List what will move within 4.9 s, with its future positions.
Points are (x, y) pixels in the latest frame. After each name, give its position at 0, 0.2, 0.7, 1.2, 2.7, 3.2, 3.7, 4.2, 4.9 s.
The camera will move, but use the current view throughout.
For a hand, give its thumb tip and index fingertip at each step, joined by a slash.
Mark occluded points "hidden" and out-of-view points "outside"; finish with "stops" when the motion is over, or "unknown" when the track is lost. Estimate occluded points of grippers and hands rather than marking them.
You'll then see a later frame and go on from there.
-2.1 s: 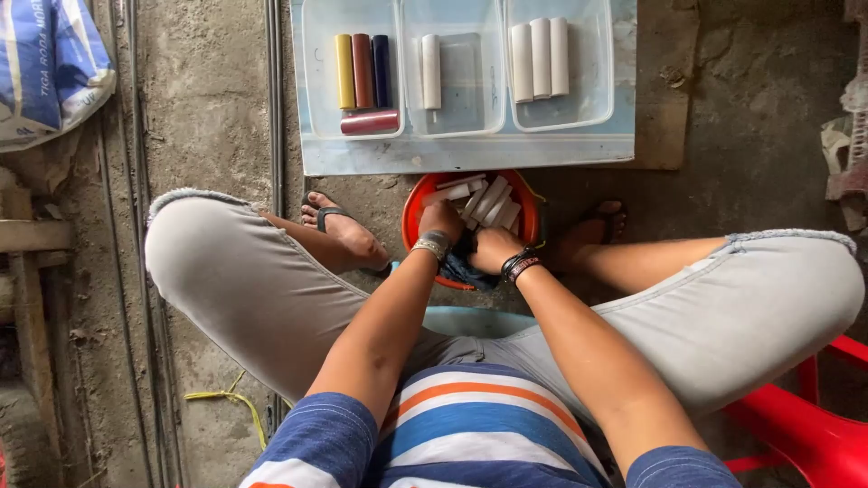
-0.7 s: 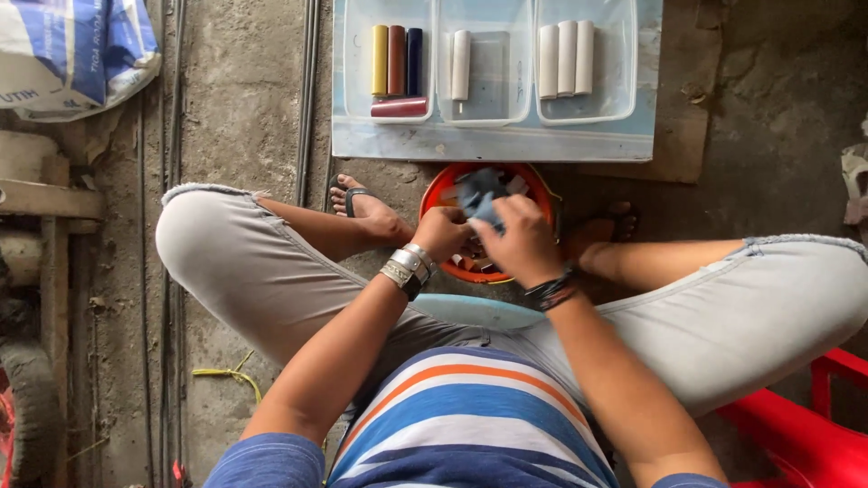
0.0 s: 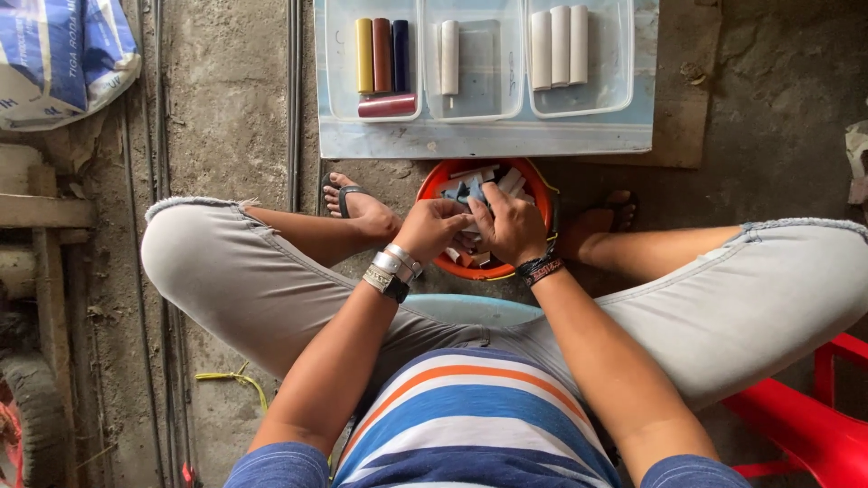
blue-gray cloth rag: (471, 194) (472, 197) (485, 191) (506, 198) (480, 193) (488, 194) (506, 200) (475, 190) (481, 193)
white curved trim piece: (465, 225) (469, 224) (479, 208) (466, 210) (476, 201) (478, 204) (482, 202) (467, 222) (470, 217)
left hand: (470, 219)/(473, 219) (470, 215)/(474, 215) (479, 204)/(481, 210) (464, 191)/(470, 198) (476, 192)/(482, 217) (479, 197)/(491, 200) stops
right hand: (472, 204)/(482, 190) (477, 193)/(482, 192) (497, 177)/(493, 191) (526, 168)/(526, 178) (480, 200)/(480, 180) (492, 192)/(497, 186) (517, 172)/(517, 186) (472, 208)/(475, 175) (483, 197)/(488, 179)

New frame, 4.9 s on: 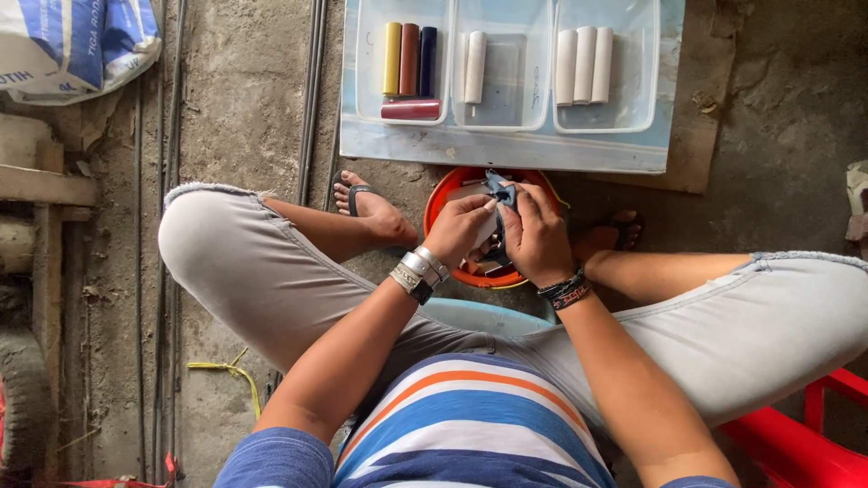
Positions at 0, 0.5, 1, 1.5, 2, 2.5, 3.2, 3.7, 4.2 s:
blue-gray cloth rag: (500, 201) (511, 208) (531, 205) (500, 194) (503, 188) (503, 196) (520, 202) (510, 205) (522, 222)
white curved trim piece: (486, 224) (493, 222) (502, 212) (493, 217) (484, 221) (488, 220) (499, 211) (491, 216) (488, 203)
left hand: (491, 207)/(502, 210) (499, 210)/(508, 211) (499, 222)/(507, 210) (500, 224)/(498, 221) (494, 227)/(495, 225) (495, 227)/(501, 217) (500, 224)/(505, 211) (502, 225)/(507, 213) (506, 207)/(497, 207)
right hand: (502, 205)/(508, 187) (519, 195)/(519, 188) (548, 178)/(556, 170) (489, 212)/(489, 193) (500, 201)/(502, 187) (504, 194)/(509, 184) (527, 186)/(530, 176) (497, 202)/(511, 187) (526, 186)/(524, 192)

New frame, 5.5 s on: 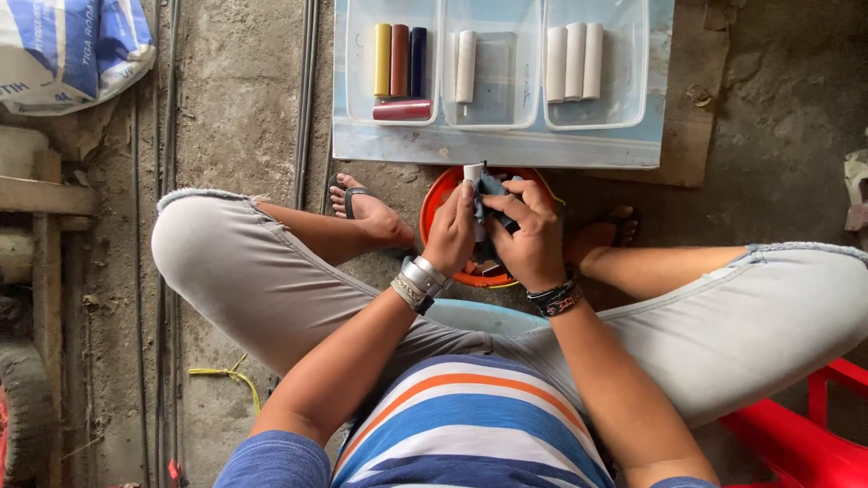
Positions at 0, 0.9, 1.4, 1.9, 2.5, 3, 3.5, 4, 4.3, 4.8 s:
blue-gray cloth rag: (494, 198) (498, 199) (527, 188) (483, 197) (496, 190) (512, 190) (478, 212) (490, 195) (495, 191) (509, 188)
left hand: (468, 191)/(484, 195) (481, 195)/(501, 200) (494, 212)/(497, 220) (479, 223)/(484, 219) (494, 215)/(489, 216) (486, 199)/(490, 220) (467, 188)/(484, 182) (470, 190)/(488, 188) (472, 191)/(491, 186) (478, 194)/(496, 192)
right hand: (488, 215)/(482, 201) (504, 200)/(498, 180) (524, 179)/(532, 158) (488, 208)/(483, 187) (498, 198)/(497, 175) (511, 181)/(516, 160) (476, 221)/(473, 197) (488, 205)/(488, 182) (496, 198)/(497, 174) (506, 187)/(510, 167)

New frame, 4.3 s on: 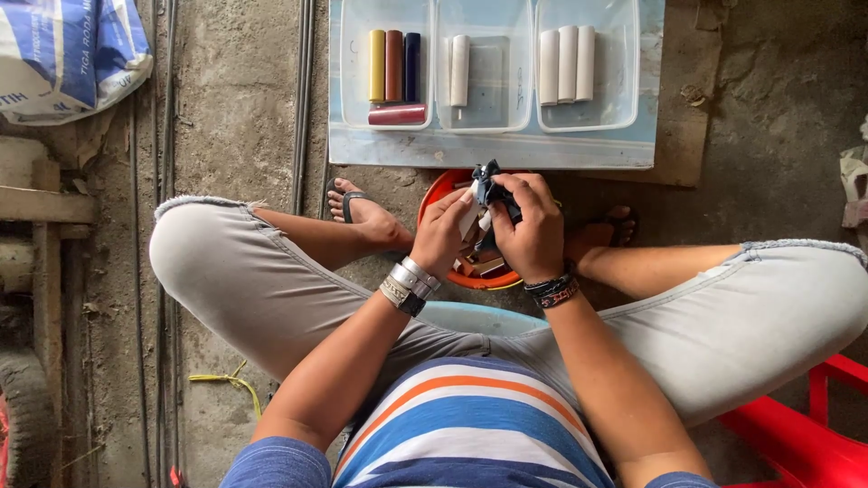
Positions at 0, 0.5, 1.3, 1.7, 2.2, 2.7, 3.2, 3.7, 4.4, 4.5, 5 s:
blue-gray cloth rag: (491, 194) (505, 191) (481, 200) (490, 193) (506, 195) (491, 190) (491, 188) (515, 182) (481, 191) (480, 190) (479, 205)
white curved trim piece: (471, 211) (478, 200) (487, 200) (480, 213) (485, 211) (471, 201) (473, 204) (480, 198) (472, 196) stops
left hand: (469, 194)/(488, 189) (474, 197)/(492, 194) (483, 232)/(478, 227) (483, 225)/(484, 227) (493, 220)/(494, 220) (476, 193)/(492, 201) (473, 192)/(490, 194) (472, 195)/(490, 191) (473, 196)/(479, 190) (471, 197)/(478, 190) (467, 189)/(473, 200)
right hand: (492, 201)/(493, 177) (502, 189)/(506, 170) (480, 204)/(479, 191) (491, 197)/(490, 183) (505, 184)/(509, 172) (496, 197)/(500, 181) (488, 196)/(497, 175) (512, 177)/(522, 160) (474, 203)/(481, 189) (476, 203)/(480, 191) (485, 221)/(476, 207)

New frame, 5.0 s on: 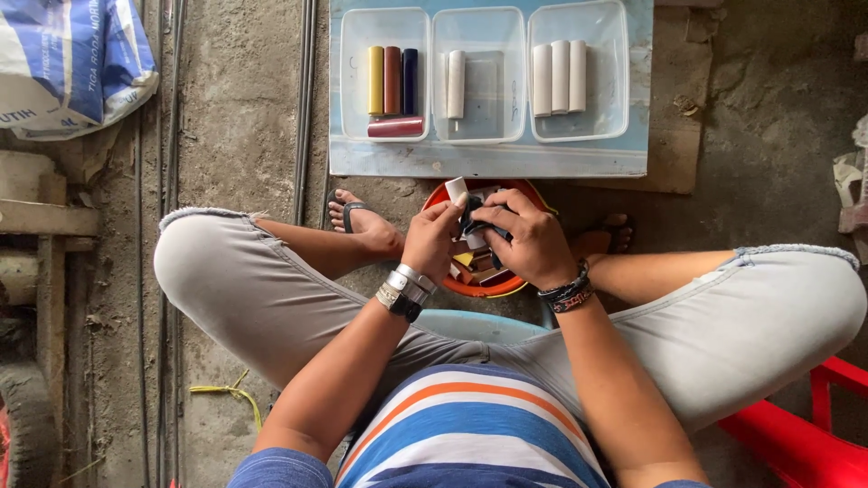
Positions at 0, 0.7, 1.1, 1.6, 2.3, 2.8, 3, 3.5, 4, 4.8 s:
blue-gray cloth rag: (476, 214) (489, 199) (469, 205) (479, 200) (504, 178) (476, 194) (481, 192) (494, 203) (497, 222) (470, 230)
left hand: (464, 200)/(470, 210) (477, 202)/(477, 210) (459, 200)/(462, 211) (459, 200)/(467, 202) (458, 196)/(469, 195) (456, 204)/(470, 205) (455, 197)/(471, 198) (453, 195)/(468, 195) (450, 190)/(462, 189) (459, 196)/(461, 185)
right hand: (482, 230)/(473, 217) (486, 212)/(485, 190) (479, 229)/(473, 193) (485, 223)/(484, 193) (500, 198)/(507, 174) (467, 214)/(467, 184) (470, 208)/(474, 180) (496, 194)/(498, 171) (505, 194)/(511, 176) (463, 229)/(462, 208)

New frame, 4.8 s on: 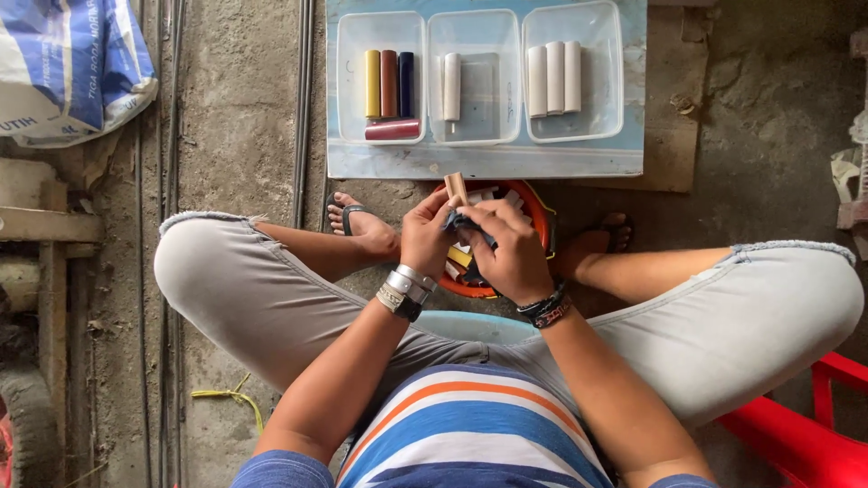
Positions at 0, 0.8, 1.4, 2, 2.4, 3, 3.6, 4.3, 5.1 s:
blue-gray cloth rag: (468, 230) (464, 211) (468, 248) (506, 207) (473, 221) (484, 256) (493, 220) (471, 222) (485, 247)
white curved trim piece: (458, 201) (461, 209) (463, 215) (477, 214) (465, 202) (466, 210) (471, 220) (461, 207) (464, 214)
left hand: (457, 197)/(458, 186) (464, 226)/(467, 219) (455, 207)/(455, 199) (479, 207)/(482, 194) (464, 204)/(467, 191) (464, 200)/(466, 189) (468, 197)/(476, 183) (454, 197)/(461, 185) (454, 194)/(469, 206)
right hand: (461, 229)/(459, 209) (468, 228)/(465, 211) (465, 254)/(461, 241) (496, 203)/(498, 186) (459, 222)/(465, 207) (470, 254)/(466, 238) (481, 199)/(483, 185) (464, 229)/(464, 220) (471, 238)/(468, 232)

